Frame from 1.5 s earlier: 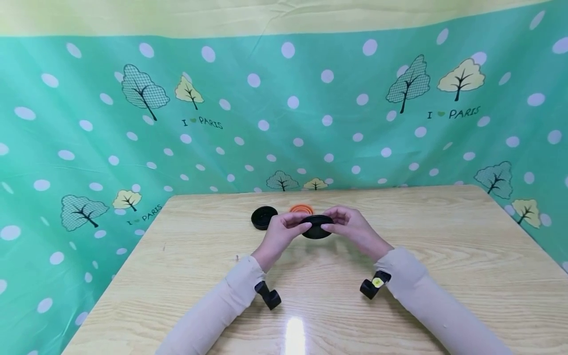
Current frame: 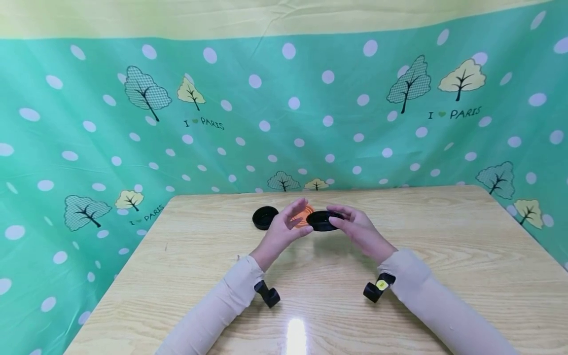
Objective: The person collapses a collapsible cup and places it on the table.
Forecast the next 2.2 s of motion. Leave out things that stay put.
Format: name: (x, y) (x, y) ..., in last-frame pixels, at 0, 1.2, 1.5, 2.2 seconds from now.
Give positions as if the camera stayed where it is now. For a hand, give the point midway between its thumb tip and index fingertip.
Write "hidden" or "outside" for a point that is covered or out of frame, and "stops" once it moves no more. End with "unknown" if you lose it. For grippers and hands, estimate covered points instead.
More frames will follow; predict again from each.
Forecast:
black collapsible cup: (325, 221) (325, 218) (335, 210) (345, 212)
left hand: (306, 213) (315, 218) (308, 216) (289, 219)
right hand: (326, 214) (325, 216) (335, 208) (343, 208)

